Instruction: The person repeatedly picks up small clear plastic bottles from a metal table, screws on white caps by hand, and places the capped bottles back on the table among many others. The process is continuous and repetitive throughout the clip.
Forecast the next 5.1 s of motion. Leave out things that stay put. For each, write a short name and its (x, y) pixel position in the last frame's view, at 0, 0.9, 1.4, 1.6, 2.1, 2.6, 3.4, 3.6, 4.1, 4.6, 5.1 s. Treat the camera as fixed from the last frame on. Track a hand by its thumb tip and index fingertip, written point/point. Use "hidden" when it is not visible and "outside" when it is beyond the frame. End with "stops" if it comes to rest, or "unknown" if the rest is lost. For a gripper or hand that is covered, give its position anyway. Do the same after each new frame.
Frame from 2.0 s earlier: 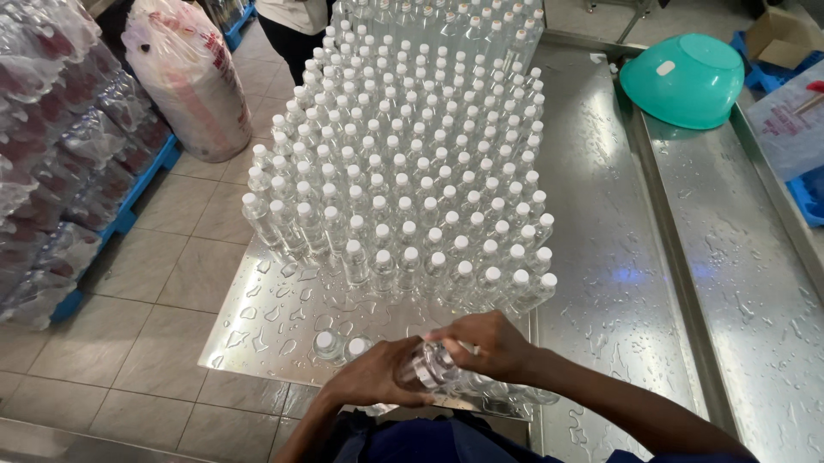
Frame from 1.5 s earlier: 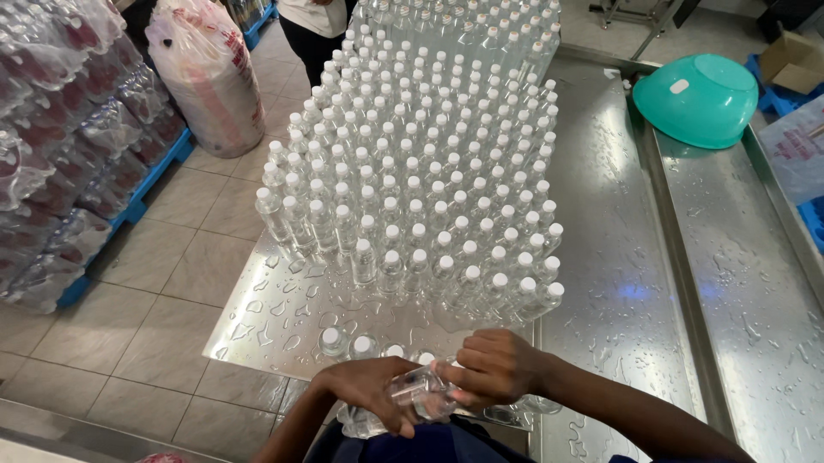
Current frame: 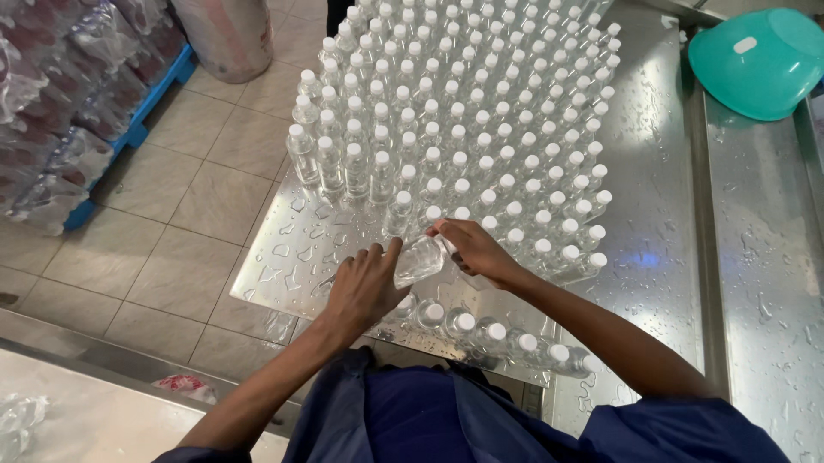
clear plastic bottle with white cap: (415, 262) (371, 208) stops
clear plastic bottle with white cap: (369, 294) (369, 294) (359, 296) (358, 297) (415, 277) (450, 310) (469, 335) (473, 286) (342, 227) (335, 207) (346, 199)
left hand: (407, 290)/(396, 244) (370, 232)/(354, 189) (335, 318)/(323, 267) (376, 329)/(348, 262) (428, 318)/(413, 282) (450, 349)/(447, 289) (462, 368)/(460, 322) (450, 313)/(454, 270) (368, 252)/(328, 217) (355, 221)/(328, 195) (353, 223)/(323, 183)
right hand: (443, 221)/(428, 240) (430, 302)/(425, 286) (352, 289)/(353, 275) (357, 282)/(358, 269) (449, 252)/(427, 232) (499, 309)/(474, 282) (521, 303)/(491, 287) (503, 248)/(482, 255) (550, 248)/(518, 243) (523, 326)/(510, 310) (455, 315)/(448, 290)

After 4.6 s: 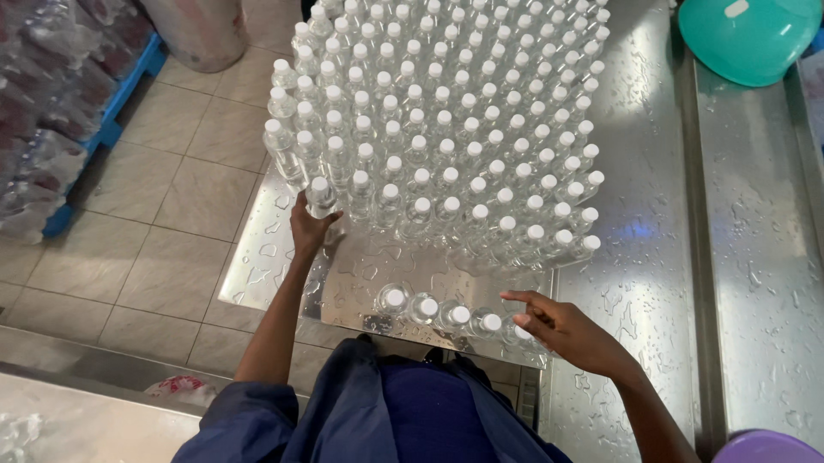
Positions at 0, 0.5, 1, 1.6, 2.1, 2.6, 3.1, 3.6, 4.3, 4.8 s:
clear plastic bottle with white cap: (321, 201) (331, 192) stops
clear plastic bottle with white cap: (393, 301) (393, 301) (384, 297) (412, 286) (439, 305) (466, 300) (480, 312) (477, 310) (481, 325) (467, 361)
left hand: (342, 213)/(313, 189) (341, 216)/(307, 176) (377, 334)/(364, 272) (429, 320)/(408, 272) (446, 338)/(433, 289) (446, 321)/(441, 273) (464, 333)/(462, 280) (450, 329)/(452, 281) (471, 354)/(455, 303) (448, 383)/(474, 353)
right hand: (519, 317)/(506, 300) (450, 310)/(442, 284) (384, 287)/(381, 271) (447, 264)/(422, 231) (469, 284)/(439, 271) (500, 297)/(480, 252) (515, 290)/(496, 254) (513, 283)/(485, 274) (507, 276)/(480, 272) (504, 311)/(484, 296)

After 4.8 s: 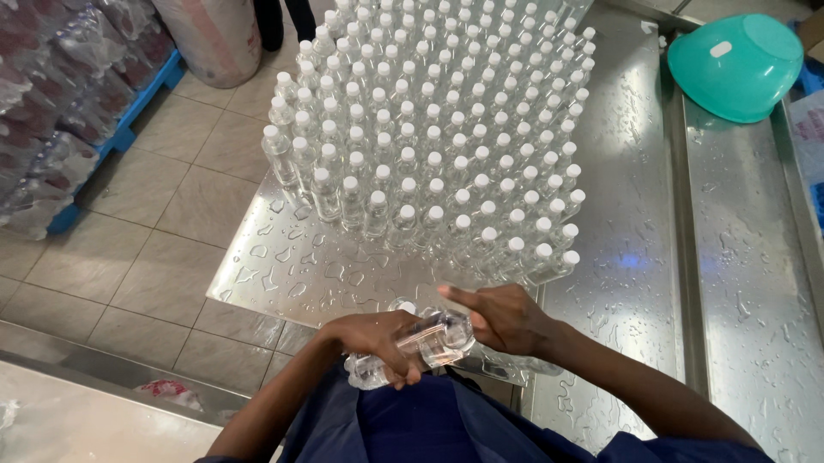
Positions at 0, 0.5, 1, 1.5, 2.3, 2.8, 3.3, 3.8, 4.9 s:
clear plastic bottle with white cap: (418, 345) (387, 262) (285, 212) (301, 193) stops
clear plastic bottle with white cap: (414, 320) (414, 320) (414, 320) (414, 320) (398, 303) (408, 293) (378, 289) (375, 287) (427, 321)
left hand: (410, 377)/(440, 352) (380, 287)/(379, 243) (313, 226)/(284, 207) (308, 219)/(289, 193) (407, 348)/(394, 266) (425, 303)/(422, 258) (396, 276)/(387, 267) (393, 277)/(382, 261) (437, 354)/(441, 294)
right hand: (470, 312)/(449, 294) (447, 227)/(422, 246) (482, 294)/(469, 285) (450, 318)/(446, 300) (403, 310)/(405, 291) (470, 238)/(461, 220) (473, 252)/(462, 236) (460, 260)/(453, 247) (466, 304)/(440, 284)

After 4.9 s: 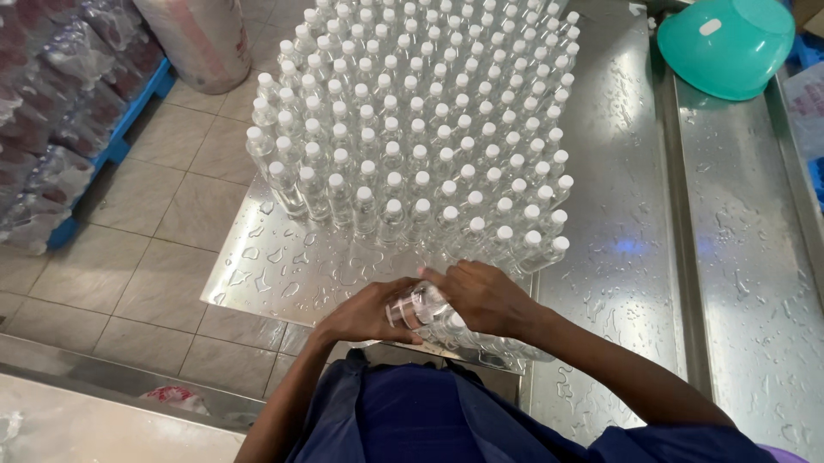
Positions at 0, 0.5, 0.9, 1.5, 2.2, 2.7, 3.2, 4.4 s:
clear plastic bottle with white cap: (412, 313) (417, 316) (417, 327) (422, 299) (399, 268) (252, 225) (259, 186) (265, 181)
clear plastic bottle with white cap: (425, 316) (425, 316) (425, 316) (425, 316) (425, 316) (425, 316) (425, 316) (418, 289)
left hand: (419, 344)/(423, 285) (423, 349)/(432, 303) (416, 366)/(437, 321) (422, 327)/(426, 271) (398, 297)/(391, 247) (285, 228)/(247, 219) (280, 203)/(245, 185) (436, 288)/(432, 275)
right hand: (445, 293)/(419, 274) (456, 296)/(430, 276) (456, 336)/(431, 310) (451, 273)/(435, 261) (420, 237)/(404, 247) (476, 274)/(469, 262) (482, 303)/(473, 287) (454, 249)/(463, 218)

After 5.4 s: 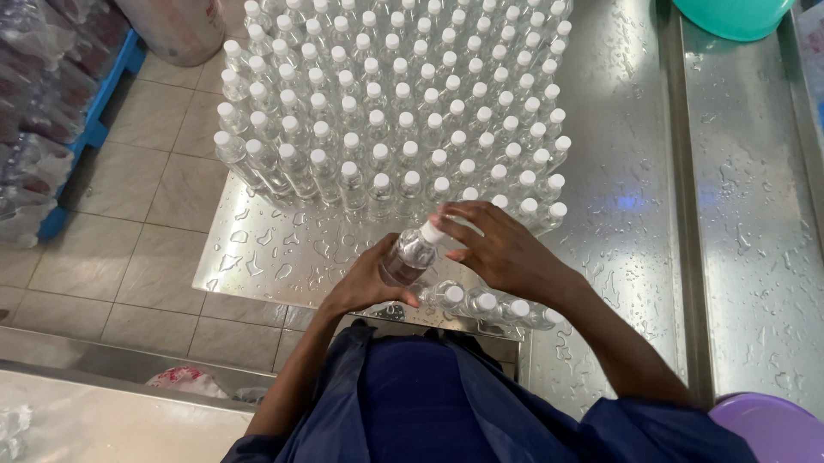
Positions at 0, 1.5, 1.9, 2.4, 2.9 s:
clear plastic bottle with white cap: (409, 257) (444, 289) (438, 288) (526, 247) (521, 256)
left hand: (422, 310)/(415, 243) (439, 319)/(435, 272) (437, 322)/(434, 270) (489, 244)/(522, 222) (492, 243)/(491, 214)
right hand: (447, 254)/(430, 222) (476, 253)/(455, 254) (474, 277)/(455, 256) (562, 222)/(541, 236) (543, 240)/(550, 235)

